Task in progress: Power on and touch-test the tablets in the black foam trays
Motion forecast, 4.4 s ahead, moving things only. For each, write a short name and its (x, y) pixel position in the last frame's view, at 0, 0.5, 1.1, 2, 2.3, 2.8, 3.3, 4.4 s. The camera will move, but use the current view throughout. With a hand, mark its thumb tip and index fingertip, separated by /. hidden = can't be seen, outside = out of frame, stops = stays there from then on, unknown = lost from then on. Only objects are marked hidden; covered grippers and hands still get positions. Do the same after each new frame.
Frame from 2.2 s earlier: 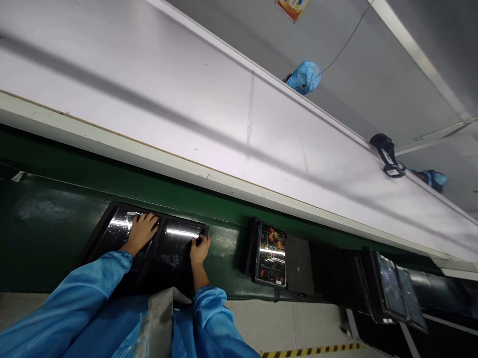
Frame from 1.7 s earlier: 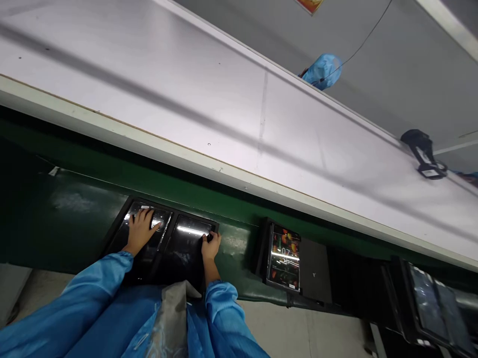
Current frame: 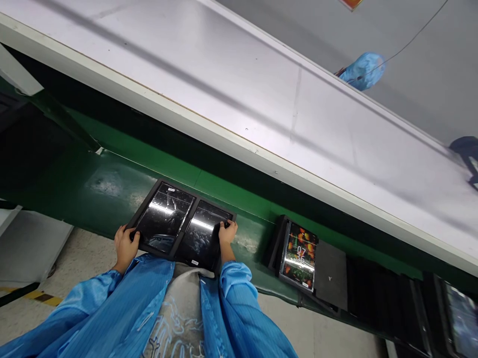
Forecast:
left hand: (137, 232)/(136, 229) (137, 234)/(136, 230) (129, 237)/(126, 230) (129, 237)/(123, 229) (130, 236)/(124, 229) (130, 235)/(123, 229) (128, 235)/(121, 229) (127, 232)/(119, 229)

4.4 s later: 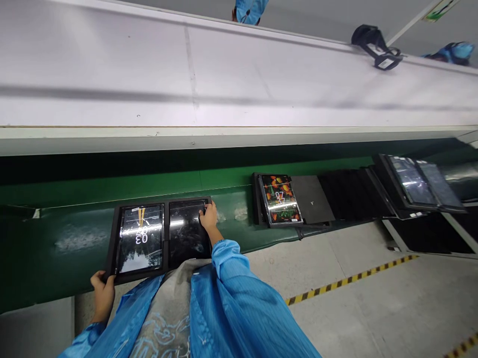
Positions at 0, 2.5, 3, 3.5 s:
right hand: (201, 212)/(203, 206) (205, 220)/(208, 210) (204, 216)/(207, 207) (201, 222)/(205, 211)

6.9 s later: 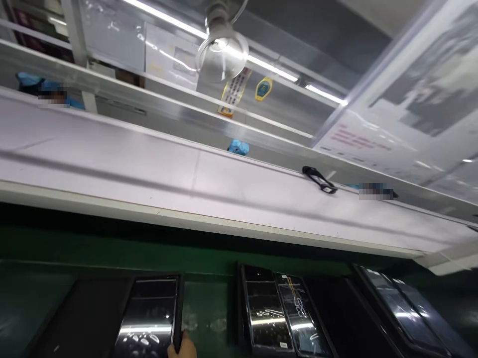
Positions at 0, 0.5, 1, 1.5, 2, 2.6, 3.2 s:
black foam tray with a dark-screen tablet: hidden hidden (182, 200) (213, 183) stops

